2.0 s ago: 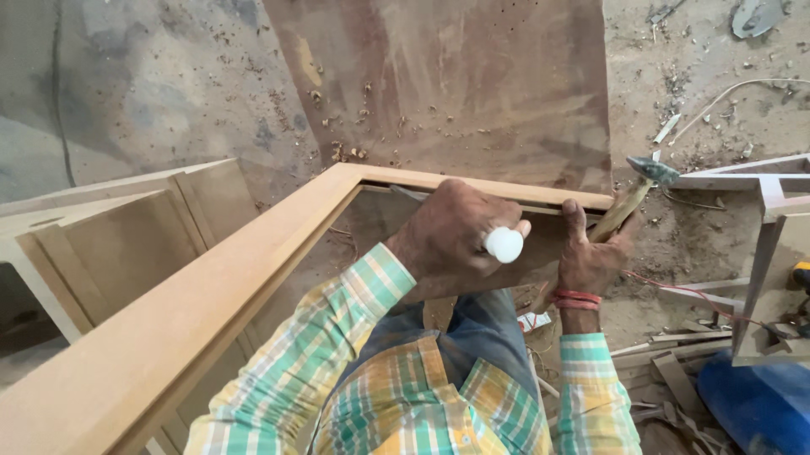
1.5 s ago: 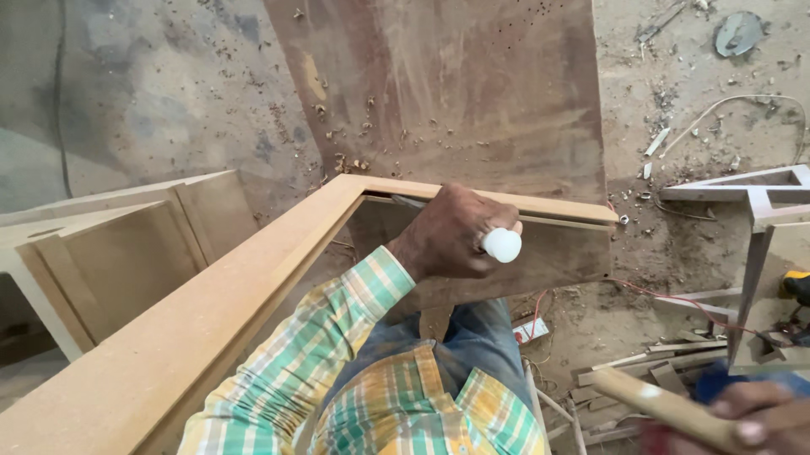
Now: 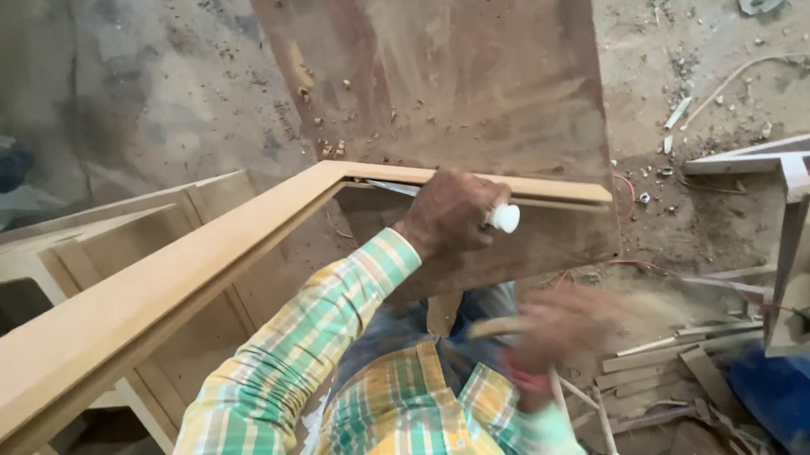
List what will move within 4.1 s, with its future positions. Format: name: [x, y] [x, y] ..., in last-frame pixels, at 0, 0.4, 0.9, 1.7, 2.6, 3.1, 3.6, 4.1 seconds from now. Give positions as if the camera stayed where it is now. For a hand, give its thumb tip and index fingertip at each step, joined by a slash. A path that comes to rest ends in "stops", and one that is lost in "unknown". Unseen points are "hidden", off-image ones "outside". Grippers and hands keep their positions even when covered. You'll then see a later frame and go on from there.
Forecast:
L-shaped grooved wooden frame: [311, 182] [314, 179] [308, 178] [319, 173] [316, 169] [310, 180] [323, 144] [325, 177]
chisel with white handle end: [443, 202] [434, 198] [417, 205] [404, 243] [202, 324] [243, 272] [236, 190] hidden
wooden-handled hammer: [589, 321] [621, 218] [600, 211] [595, 230] [601, 228] [602, 222] [636, 177] [633, 197]
left hand: [503, 222]/[502, 201] [497, 216]/[496, 198] [465, 233]/[468, 224] [456, 282]/[460, 270] [280, 262]/[265, 259] [281, 235]/[261, 217] [287, 163]/[251, 138] [299, 240]/[262, 209]
right hand: [578, 293]/[571, 271] [576, 193]/[632, 191] [573, 185]/[599, 182] [572, 195]/[600, 190] [569, 209]/[605, 199] [570, 200]/[593, 198] [608, 150]/[624, 151] [606, 174]/[626, 169]

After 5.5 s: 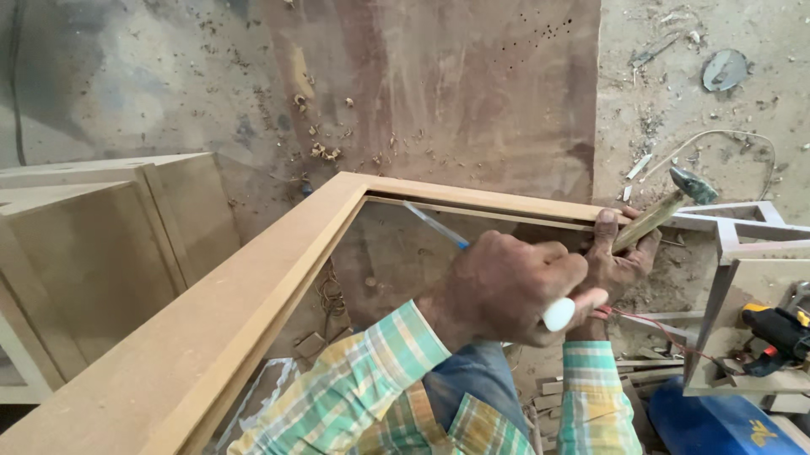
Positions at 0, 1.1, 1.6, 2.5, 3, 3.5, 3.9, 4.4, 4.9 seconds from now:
chisel with white handle end: [491, 263] [467, 243] [466, 230] [461, 221] [455, 216] [454, 211] [447, 211] [439, 218] [434, 205]
wooden-handled hammer: [635, 233] [634, 233] [606, 283] [601, 396] [603, 382] [562, 343] [673, 401] [580, 342] [527, 276]
left hand: [602, 304]/[551, 291] [552, 264]/[493, 267] [538, 237]/[504, 243] [524, 232]/[516, 227] [524, 223]/[508, 216] [510, 226]/[513, 209] [514, 223]/[506, 207] [501, 223]/[495, 208] [495, 221]/[491, 197]
right hand: [612, 205]/[632, 204] [609, 213]/[628, 210] [608, 308]/[603, 301] [652, 371]/[626, 351] [628, 359]/[599, 343] [589, 328]/[558, 332] [678, 362]/[632, 349] [576, 319]/[544, 316] [533, 259]/[514, 279]

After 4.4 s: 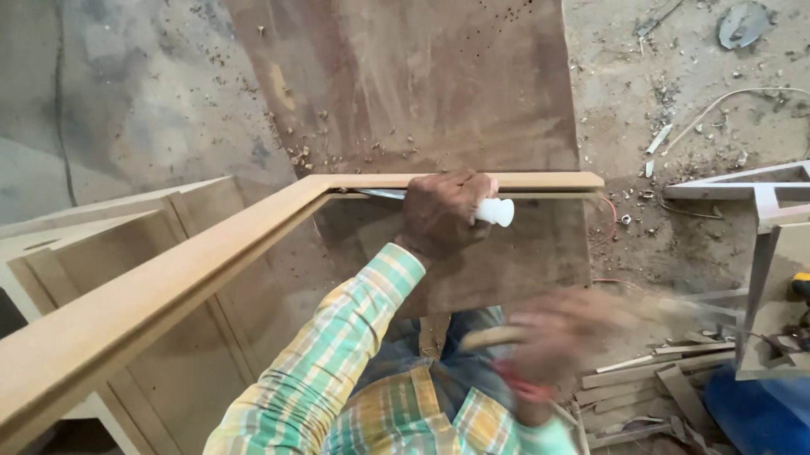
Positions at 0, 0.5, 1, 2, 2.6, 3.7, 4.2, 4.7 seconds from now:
L-shaped grooved wooden frame: [301, 195] [301, 195] [301, 195] [235, 206] [272, 198] [282, 179] [299, 176] [302, 175]
chisel with white handle end: [437, 202] [430, 190] [414, 190] [420, 314] [369, 329] [455, 204] [447, 195] [449, 191]
wooden-handled hammer: [595, 321] [536, 257] [526, 241] [575, 171] [582, 180] [577, 178] [579, 175] [760, 364]
left hand: [501, 203]/[493, 187] [495, 201]/[487, 176] [488, 183]/[471, 171] [505, 304]/[490, 283] [408, 289]/[383, 308] [524, 226]/[513, 204] [525, 194]/[498, 198] [512, 200]/[514, 185]
right hand: [588, 297]/[556, 297] [539, 238]/[523, 262] [508, 245]/[516, 260] [532, 152]/[576, 148] [540, 157]/[579, 158] [540, 161]/[569, 156] [540, 158]/[575, 157] [771, 318]/[767, 305]

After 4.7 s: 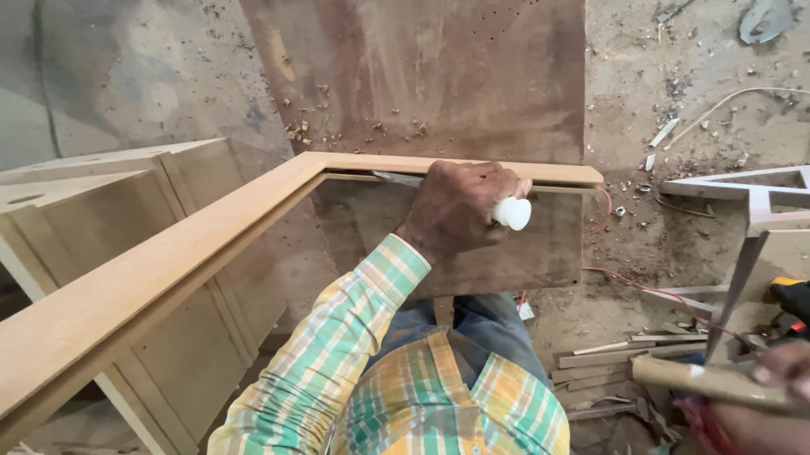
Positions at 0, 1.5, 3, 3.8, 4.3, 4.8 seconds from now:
L-shaped grooved wooden frame: [295, 173] [295, 173] [277, 174] stops
chisel with white handle end: [449, 193] [426, 194] [389, 184] [424, 197] [440, 183] [422, 190]
wooden-handled hammer: [747, 389] [631, 315] [585, 183] [589, 177] [587, 178] [584, 182]
left hand: [514, 207]/[517, 193] [489, 184]/[481, 179] [459, 187]/[452, 174] [515, 199]/[483, 202] [513, 193]/[493, 174] [500, 188]/[468, 189]
right hand: [764, 346]/[761, 332] [624, 288]/[605, 288] [562, 157]/[569, 160] [565, 155]/[568, 164] stops

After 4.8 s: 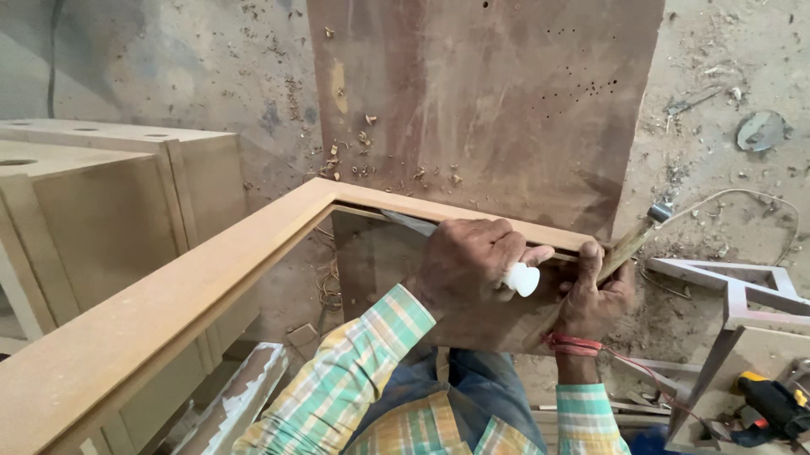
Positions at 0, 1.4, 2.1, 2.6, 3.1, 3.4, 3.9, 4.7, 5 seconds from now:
chisel with white handle end: [459, 246] [451, 231] [435, 225] [431, 222] [413, 240] [448, 256] [460, 240] [454, 235] [454, 236]
wooden-handled hammer: [610, 265] [678, 397] [542, 286] [575, 272] [599, 233] [598, 232] [596, 231] [551, 297] [702, 412]
left hand: [540, 263]/[507, 256] [525, 241]/[513, 230] [507, 235]/[498, 222] [506, 231]/[494, 211] [482, 269]/[481, 259] [530, 283]/[503, 281] [537, 266]/[513, 257] [518, 262]/[523, 242] [516, 268]/[522, 241]
right hand: [597, 242]/[597, 246] [680, 393]/[646, 364] [537, 332]/[559, 309] [533, 272]/[557, 272] [561, 217]/[604, 210] [562, 215]/[603, 206] [564, 209]/[599, 203] [547, 317]/[532, 323] [695, 393]/[639, 363]

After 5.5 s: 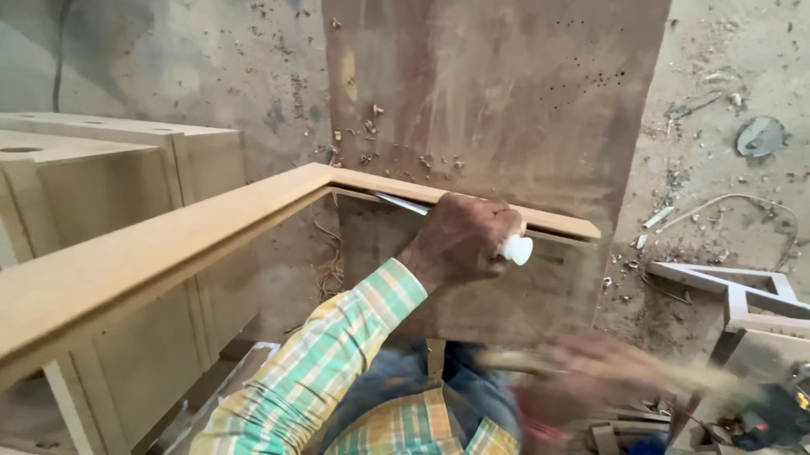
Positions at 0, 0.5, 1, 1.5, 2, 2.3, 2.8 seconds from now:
L-shaped grooved wooden frame: [302, 181] [302, 181] [302, 181] [299, 179] [302, 178] [292, 177] [271, 213]
chisel with white handle end: [451, 222] [432, 212] [430, 214] [418, 211] [285, 327] [280, 332] [298, 334]
wooden-handled hammer: [645, 379] [499, 291] [595, 173] stops
left hand: [520, 254]/[515, 230] [500, 239]/[495, 215] [496, 241]/[492, 215] [483, 235]/[481, 210] [323, 276]/[295, 326] [293, 275]/[296, 300] [336, 310]/[345, 318]
right hand: [603, 343]/[565, 325] [500, 300]/[502, 303] [570, 194]/[595, 194] [500, 237]/[510, 198] [499, 231]/[503, 206] [495, 226]/[500, 203] [404, 385]/[433, 277]

